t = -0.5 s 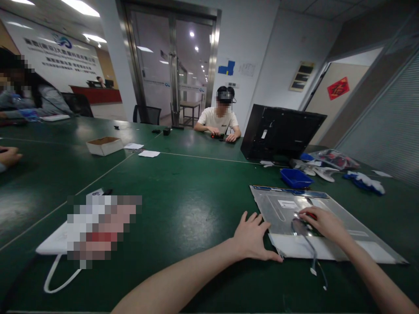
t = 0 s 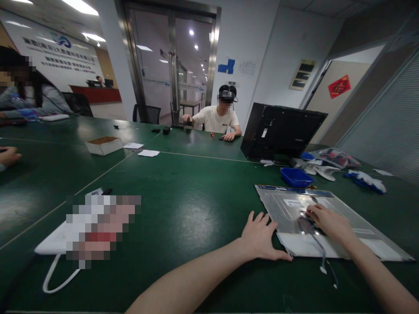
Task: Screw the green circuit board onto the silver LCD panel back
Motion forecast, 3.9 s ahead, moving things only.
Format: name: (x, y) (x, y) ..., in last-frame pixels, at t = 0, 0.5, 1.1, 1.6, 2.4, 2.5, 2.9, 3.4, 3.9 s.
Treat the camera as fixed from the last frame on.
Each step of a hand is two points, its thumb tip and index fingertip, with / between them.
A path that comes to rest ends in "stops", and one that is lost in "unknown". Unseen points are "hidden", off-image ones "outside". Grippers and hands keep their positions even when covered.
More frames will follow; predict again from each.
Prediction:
silver LCD panel: (322, 221) (324, 218) (323, 218) (326, 217) (345, 216) (349, 216) (342, 217) (331, 220) (274, 237)
green circuit board: (322, 223) (328, 222) (328, 220) (327, 221) (348, 224) stops
orange-handled screwdriver: hidden hidden hidden hidden hidden hidden hidden (299, 226) (218, 262)
left hand: (296, 262)/(281, 223) (301, 257)/(285, 221) (302, 256)/(286, 221) (304, 253)/(287, 217) (289, 260)/(279, 241) (282, 268)/(274, 247) (254, 269)/(252, 247) (249, 265)/(244, 248) (230, 221)/(231, 215)

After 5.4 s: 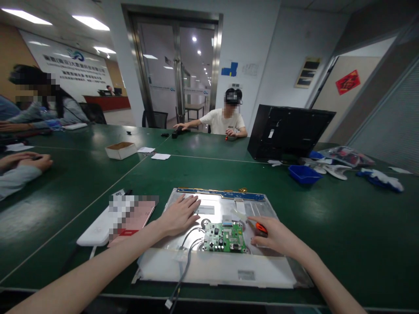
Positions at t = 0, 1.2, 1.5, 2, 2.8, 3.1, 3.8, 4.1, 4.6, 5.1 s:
green circuit board: (224, 237) (224, 237) (224, 237) (224, 237) (224, 237) (224, 237) (218, 233) (217, 223) (217, 217) (217, 235)
orange-handled screwdriver: (261, 229) (231, 209) (207, 207) (220, 205) (230, 207) (233, 210) (241, 243) (243, 228) (242, 218) (248, 238)
left hand: (200, 216)/(203, 202) (194, 209)/(196, 210) (189, 225)/(190, 226) (192, 228)/(195, 228) (199, 209)/(200, 208) (200, 207)/(201, 206) (200, 226)/(207, 224) (198, 223)/(207, 221) (199, 220)/(204, 220) (199, 233)/(208, 219)
right hand: (252, 241)/(247, 218) (229, 210)/(228, 213) (208, 210)/(206, 210) (218, 207)/(215, 206) (226, 208)/(223, 208) (230, 214)/(226, 212) (241, 240)/(229, 235) (240, 230)/(231, 228) (237, 223)/(232, 224) (242, 238)/(237, 236)

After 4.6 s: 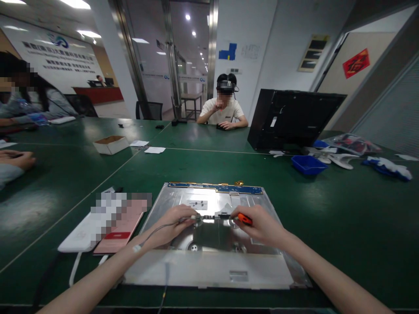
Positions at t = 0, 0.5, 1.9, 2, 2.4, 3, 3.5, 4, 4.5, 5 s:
green circuit board: (215, 217) (215, 236) (222, 232) stops
orange-handled screwdriver: (243, 218) (250, 239) (267, 210) (276, 193) (241, 194) (239, 199) (241, 197) stops
left hand: (194, 221)/(201, 220) (195, 236)/(205, 219) (207, 213)/(212, 206) (209, 203)/(214, 198) (202, 190)/(203, 191) (199, 202)/(199, 203) (201, 201)/(202, 200) (206, 208)/(205, 204) (206, 217)/(206, 210) (208, 212)/(204, 216)
right hand: (238, 224)/(232, 225) (243, 240)/(237, 237) (253, 208)/(248, 206) (258, 189)/(254, 193) (245, 174)/(239, 192) (241, 182)/(235, 195) (243, 181)/(236, 192) stops

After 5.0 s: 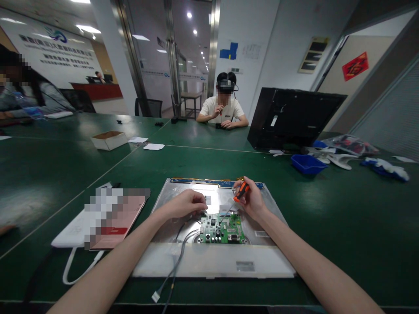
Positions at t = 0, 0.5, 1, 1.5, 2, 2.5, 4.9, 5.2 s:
left hand: (208, 208)/(204, 212) (207, 205)/(204, 209) (205, 206)/(206, 208) (203, 206)/(205, 207) (205, 210)/(203, 209) (206, 204)/(205, 210) (204, 194)/(200, 201) (202, 190)/(195, 202)

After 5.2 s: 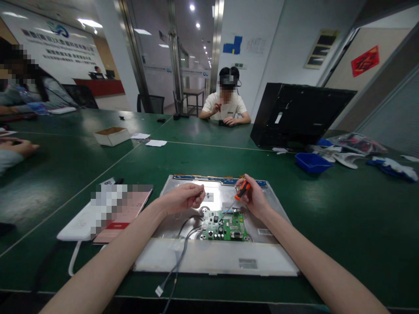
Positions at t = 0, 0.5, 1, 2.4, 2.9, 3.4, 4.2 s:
orange-handled screwdriver: (241, 191) (241, 191) (242, 190) (239, 187) (221, 174) (219, 180) (217, 183)
left hand: (205, 187)/(199, 198) (205, 201)/(203, 203) (207, 206)/(208, 203) (207, 211)/(209, 212) stops
right hand: (245, 174)/(239, 186) (245, 175)/(239, 185) (245, 175)/(239, 186) (246, 171)/(240, 182) (219, 171)/(220, 171) (215, 188)/(224, 168) (212, 192)/(221, 170)

